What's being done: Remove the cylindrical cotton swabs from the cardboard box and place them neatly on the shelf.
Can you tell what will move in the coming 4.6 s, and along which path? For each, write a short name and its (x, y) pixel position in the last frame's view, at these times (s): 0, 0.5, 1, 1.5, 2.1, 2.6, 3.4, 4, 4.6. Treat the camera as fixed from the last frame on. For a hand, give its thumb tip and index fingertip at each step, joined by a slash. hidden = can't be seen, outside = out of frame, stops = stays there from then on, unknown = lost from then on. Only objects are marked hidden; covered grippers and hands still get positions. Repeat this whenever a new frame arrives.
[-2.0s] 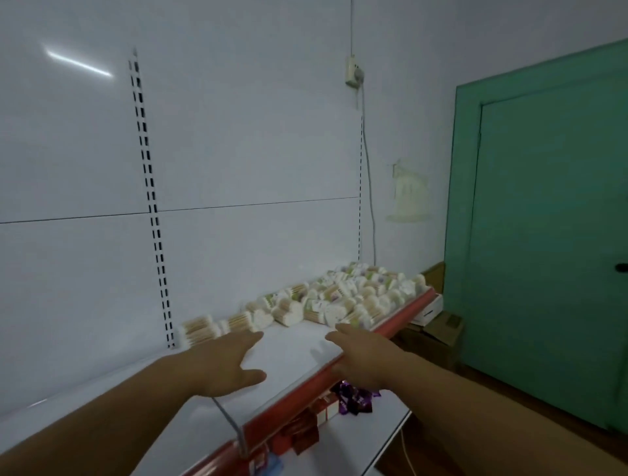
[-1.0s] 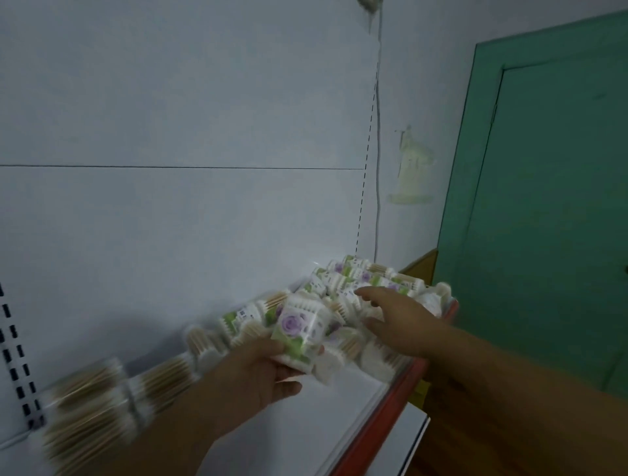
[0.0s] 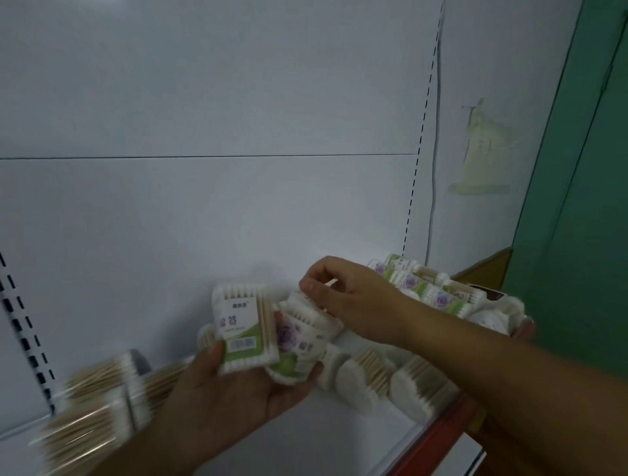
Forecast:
heart-shaped cotton swab tub: (243, 327) (262, 329) (231, 349) outside hidden hidden hidden hidden hidden
heart-shaped cotton swab tub: (300, 341) (303, 345) (268, 357) (152, 433) hidden hidden hidden hidden hidden
heart-shaped cotton swab tub: (365, 376) (363, 368) (361, 360) (296, 351) hidden hidden hidden hidden hidden
left hand: (261, 331)/(306, 323) (261, 326)/(302, 318) (209, 351)/(256, 337) outside/(153, 381) unknown
right hand: (296, 280)/(302, 289) (338, 419)/(333, 345) (348, 378)/(324, 348) (292, 276)/(258, 313) unknown

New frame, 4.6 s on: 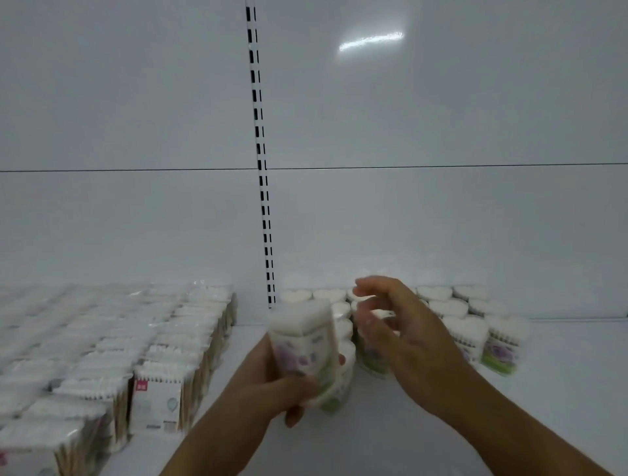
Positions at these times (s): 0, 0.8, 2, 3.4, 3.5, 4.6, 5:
heart-shaped cotton swab tub: (305, 349) (378, 372) hidden hidden hidden (308, 355) (308, 355)
heart-shaped cotton swab tub: (339, 378) (332, 371) hidden hidden hidden (269, 365) (269, 365)
heart-shaped cotton swab tub: hidden (288, 351) hidden hidden hidden (224, 363) (224, 363)
left hand: (318, 398)/(323, 335) (338, 382)/(324, 332) outside outside outside outside outside
right hand: (353, 316)/(350, 291) (374, 385)/(381, 354) outside outside outside outside outside

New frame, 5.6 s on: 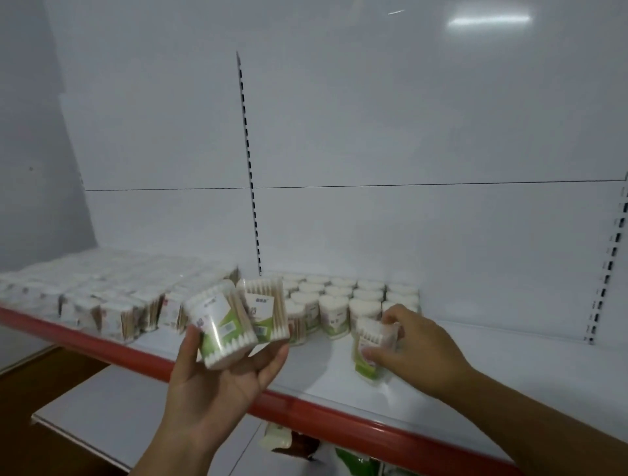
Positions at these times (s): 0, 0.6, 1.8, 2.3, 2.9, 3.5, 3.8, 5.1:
heart-shaped cotton swab tub: (221, 324) (261, 293) (321, 277) (393, 293) (382, 330) (382, 330) (382, 330) hidden
heart-shaped cotton swab tub: (264, 309) (305, 309) (374, 353) (374, 353) (374, 353) (374, 353) (374, 353) hidden
heart-shaped cotton swab tub: (374, 348) (328, 330) (327, 332) (327, 332) (327, 332) (327, 332) (327, 332) hidden
left hand: (204, 326)/(260, 299) (247, 290)/(289, 280) (320, 285)/(342, 275) (380, 329)/(386, 279) (312, 317)/(324, 279) (296, 322)/(310, 300) (315, 302)/(331, 277) outside
right hand: (361, 353)/(380, 325) (327, 326)/(330, 312) (361, 274)/(370, 264) (392, 296)/(400, 277) (369, 309)/(383, 301) (316, 332)/(329, 318) (328, 309)/(340, 290) outside

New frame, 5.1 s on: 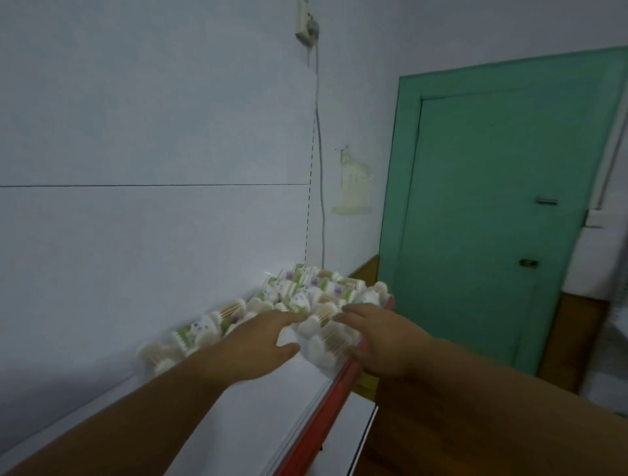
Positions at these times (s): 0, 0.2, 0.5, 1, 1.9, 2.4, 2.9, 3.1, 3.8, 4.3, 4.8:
heart-shaped cotton swab tub: hidden (380, 290) (383, 289) (375, 295) (351, 269) (360, 266) (304, 294) (266, 299) (305, 314) hidden hidden
heart-shaped cotton swab tub: hidden (366, 306) (366, 306) (366, 306) (367, 307) (374, 293) (352, 284) (305, 288) (338, 297) hidden hidden
heart-shaped cotton swab tub: hidden (354, 325) (354, 325) (354, 325) (354, 325) (354, 325) (354, 325) (355, 324) (358, 284) outside hidden
left hand: (300, 341)/(304, 313) (320, 324)/(323, 303) (330, 298)/(334, 283) (364, 283)/(370, 276) (372, 273)/(355, 275) (393, 280)/(361, 274) (318, 303)/(336, 309) (262, 313)/(297, 296) (322, 310)/(319, 294) unknown
right hand: (342, 345)/(330, 312) (397, 314)/(381, 292) (392, 295)/(381, 279) (382, 297)/(374, 284) (370, 307)/(363, 303) (379, 299)/(374, 288) (385, 268)/(361, 270) (360, 323)/(353, 307) (373, 282)/(355, 289) outside unknown

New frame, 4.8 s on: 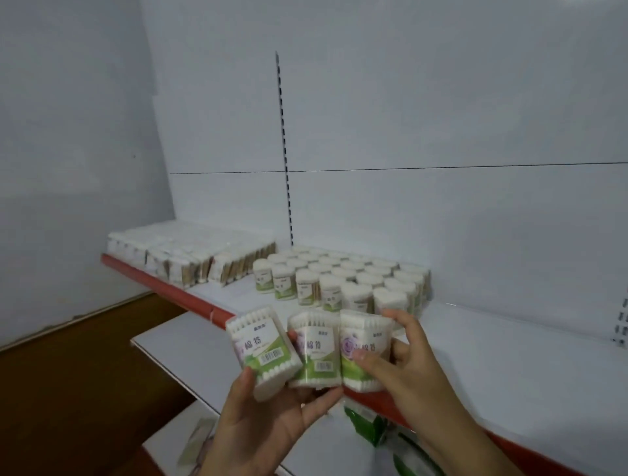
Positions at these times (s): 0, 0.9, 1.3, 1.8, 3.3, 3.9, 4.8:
heart-shaped cotton swab tub: (264, 351) (179, 244) (196, 243) (165, 230) (210, 235) (261, 281) hidden
heart-shaped cotton swab tub: (316, 349) (204, 243) (203, 243) (202, 254) (199, 270) (239, 298) hidden
heart-shaped cotton swab tub: (365, 350) (226, 271) (209, 265) (209, 265) hidden hidden hidden
left hand: (279, 350)/(316, 326) (185, 246)/(210, 236) (200, 238)/(221, 236) (145, 240)/(188, 235) (212, 254)/(233, 247) (253, 272)/(272, 261) (493, 291)/(508, 269)
right hand: (353, 367)/(372, 310) (227, 290)/(237, 268) (231, 278)/(243, 257) (214, 251)/(227, 248) (194, 221)/(212, 206) (252, 287)/(265, 279) (486, 363)/(501, 308)

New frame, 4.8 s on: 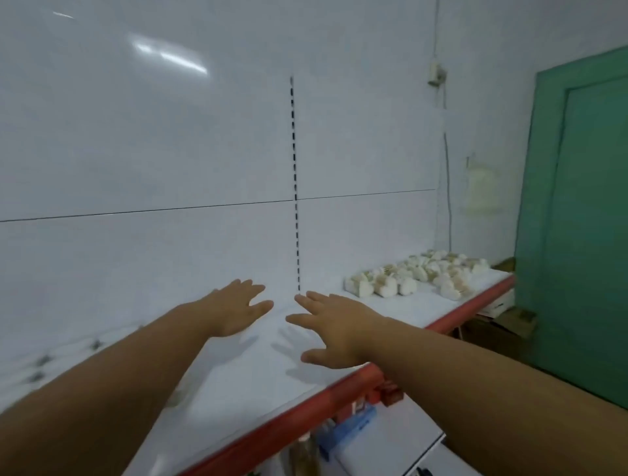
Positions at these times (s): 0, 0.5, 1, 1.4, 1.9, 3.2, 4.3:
heart-shaped cotton swab tub: (453, 288) (453, 288) (456, 282) (453, 258) (429, 252) (426, 236) outside
heart-shaped cotton swab tub: hidden hidden hidden hidden (448, 278) (443, 237) outside
heart-shaped cotton swab tub: hidden hidden hidden hidden hidden (454, 249) outside
left hand: (271, 300)/(263, 282) (394, 273)/(388, 263) (437, 279)/(437, 269) (444, 270)/(441, 252) (437, 250)/(432, 253) (443, 233)/(432, 238) outside
right hand: (299, 351)/(283, 308) (442, 316)/(429, 287) (450, 287)/(460, 272) (457, 247)/(451, 260) (455, 278)/(445, 270) (459, 254)/(456, 254) outside

